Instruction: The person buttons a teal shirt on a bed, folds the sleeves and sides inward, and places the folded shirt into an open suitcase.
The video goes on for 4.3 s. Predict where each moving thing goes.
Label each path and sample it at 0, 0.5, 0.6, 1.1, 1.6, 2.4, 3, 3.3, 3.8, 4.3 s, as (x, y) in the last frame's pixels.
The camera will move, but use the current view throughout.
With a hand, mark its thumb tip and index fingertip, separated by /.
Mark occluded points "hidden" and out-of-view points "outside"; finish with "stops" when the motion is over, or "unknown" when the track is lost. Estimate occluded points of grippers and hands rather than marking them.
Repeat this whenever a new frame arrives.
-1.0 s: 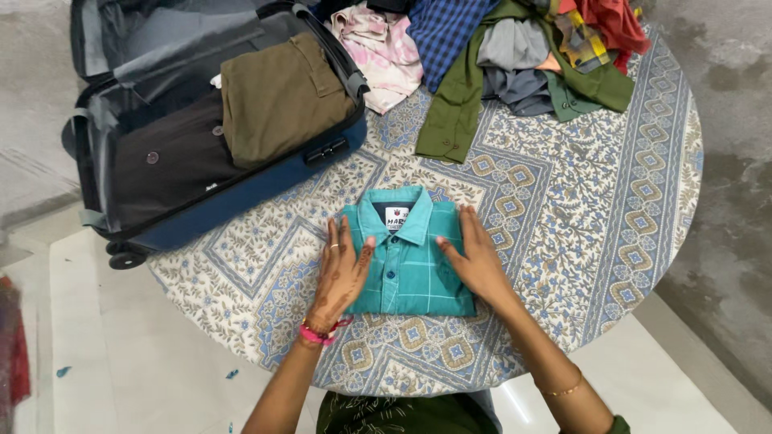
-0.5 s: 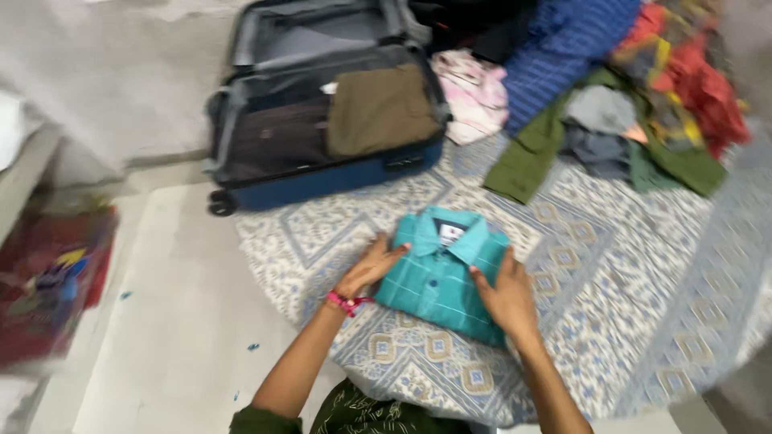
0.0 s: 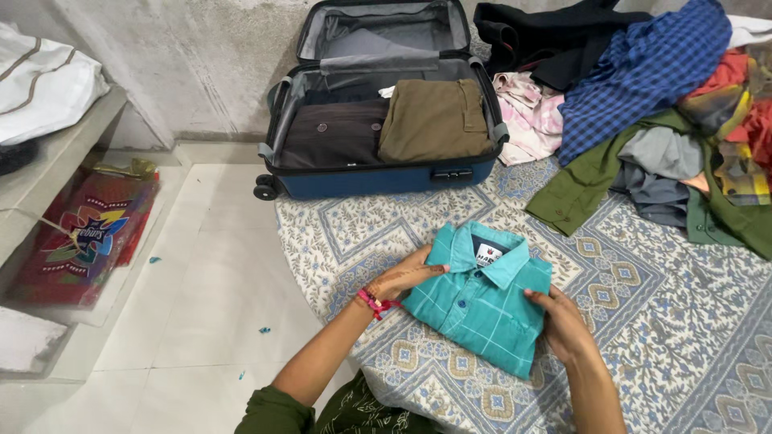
folded teal checked shirt: (476, 297) (471, 284) (465, 283) (455, 286) (450, 288) (412, 171) (344, 90) (347, 89) (348, 115) (348, 105)
left hand: (450, 269)/(448, 249) (440, 261)/(432, 226) (435, 257)/(433, 225) (418, 246)/(405, 216) (400, 286)/(379, 258) (350, 149)/(330, 116) (316, 75)/(302, 62) (324, 82)/(305, 63) (327, 120)/(308, 104) (339, 96)/(333, 74)
right hand: (530, 292)/(524, 283) (520, 285)/(529, 261) (520, 288)/(525, 264) (534, 277)/(539, 278) (488, 247)/(486, 248) (466, 139)/(454, 145) (372, 77)/(372, 76) (376, 88)/(377, 79) (381, 110)/(387, 109) (358, 84)/(356, 60)

